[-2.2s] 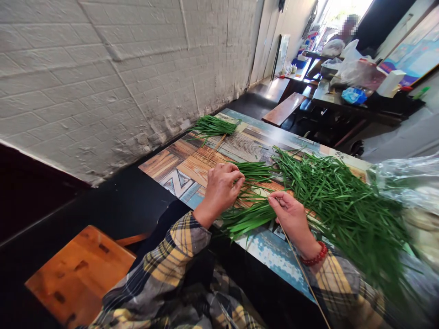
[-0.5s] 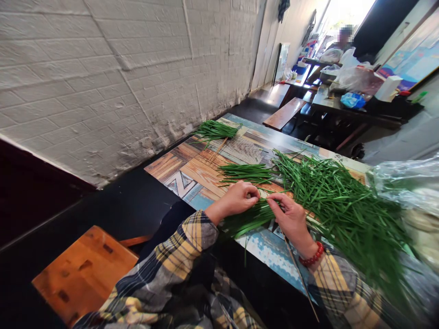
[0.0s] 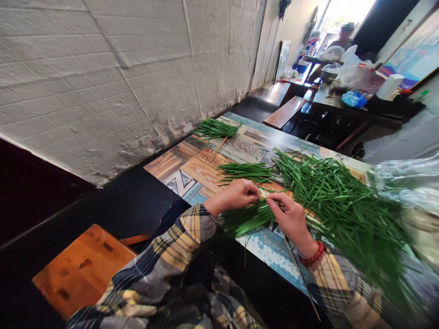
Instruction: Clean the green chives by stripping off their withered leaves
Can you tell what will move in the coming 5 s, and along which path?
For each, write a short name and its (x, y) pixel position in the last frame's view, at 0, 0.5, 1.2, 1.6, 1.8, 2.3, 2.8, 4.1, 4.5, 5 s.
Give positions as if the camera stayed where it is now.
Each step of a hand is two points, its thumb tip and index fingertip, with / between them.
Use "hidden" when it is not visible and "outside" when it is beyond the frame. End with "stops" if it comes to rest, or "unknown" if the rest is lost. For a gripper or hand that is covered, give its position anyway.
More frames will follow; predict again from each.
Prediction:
left hand: (256, 198)/(259, 203) (254, 198)/(258, 203) (260, 194)/(262, 198) (260, 189)/(260, 193) (260, 188)/(259, 192) (263, 189)/(263, 193) (261, 189)/(262, 193) (261, 192)/(263, 194) (263, 195)/(266, 198) (253, 179)/(255, 183)
right hand: (268, 201)/(265, 201) (268, 200)/(265, 200) (270, 197)/(270, 193) (269, 197)/(267, 196) (270, 197)/(267, 196) (267, 198)/(264, 193) (267, 199)/(264, 194) (267, 199)/(269, 185) (267, 199)/(268, 192) (266, 198)/(267, 195)

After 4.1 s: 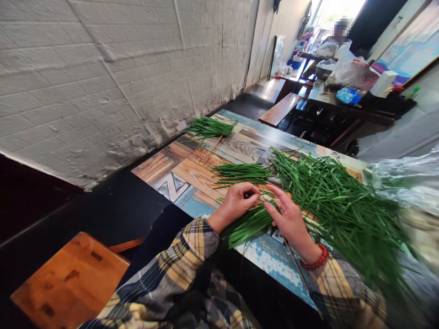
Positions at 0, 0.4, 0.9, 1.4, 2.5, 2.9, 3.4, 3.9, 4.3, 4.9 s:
left hand: (259, 196)/(260, 198) (261, 199)/(264, 202) (250, 182)/(252, 186) (264, 180)/(262, 178) (259, 193)/(258, 198) (258, 194)/(258, 198) (259, 194)/(259, 198) (259, 196)/(260, 198) (259, 197)/(260, 199) (254, 186)/(258, 189)
right hand: (265, 203)/(266, 187) (265, 203)/(266, 195) (264, 203)/(265, 199) (264, 202)/(265, 199) (264, 203)/(261, 197) (263, 203)/(260, 197) (263, 204)/(260, 197) (263, 204)/(262, 198) (263, 205)/(264, 189) (263, 203)/(263, 199)

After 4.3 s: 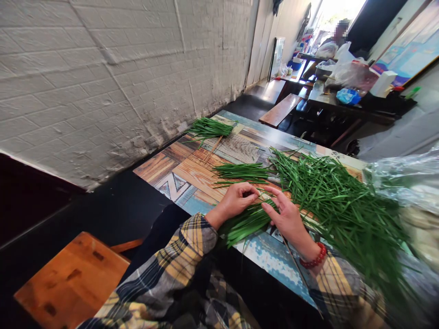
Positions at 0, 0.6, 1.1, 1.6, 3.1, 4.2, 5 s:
left hand: (258, 196)/(260, 198) (253, 186)/(258, 188) (260, 187)/(259, 191) (256, 193)/(257, 195) (256, 196)/(258, 198) (254, 187)/(254, 187) (252, 186)/(253, 190)
right hand: (263, 204)/(263, 189) (262, 202)/(263, 199) stops

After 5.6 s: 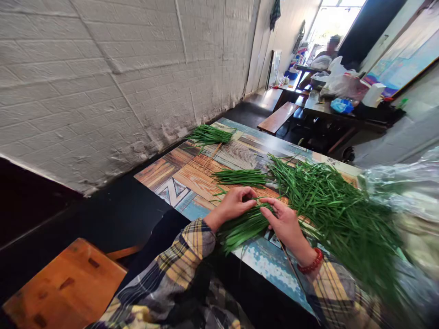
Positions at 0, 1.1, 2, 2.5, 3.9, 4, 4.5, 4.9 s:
left hand: (256, 201)/(257, 202) (254, 199)/(258, 202) (255, 200)/(259, 203) (251, 194)/(255, 196) (251, 190)/(250, 193) (249, 192)/(250, 195) (253, 200)/(257, 200) (253, 198)/(256, 200)

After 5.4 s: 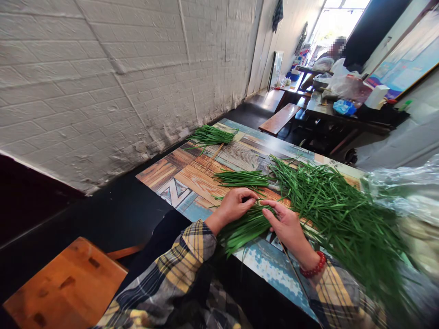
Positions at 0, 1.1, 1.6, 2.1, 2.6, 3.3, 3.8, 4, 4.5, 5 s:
left hand: (255, 200)/(259, 202) (258, 207)/(264, 211) (257, 193)/(260, 194) (251, 193)/(253, 195) (252, 197)/(258, 198) (255, 201)/(257, 204) stops

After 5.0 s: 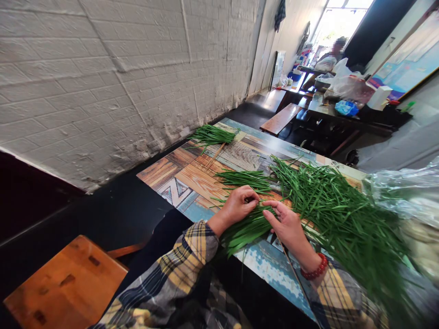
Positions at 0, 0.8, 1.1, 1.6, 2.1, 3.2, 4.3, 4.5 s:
left hand: (256, 201)/(260, 205) (257, 197)/(260, 200) (261, 193)/(265, 194) (258, 190)/(259, 194) (251, 199)/(257, 200) (254, 202)/(259, 204) (254, 193)/(258, 196) (260, 190)/(262, 193)

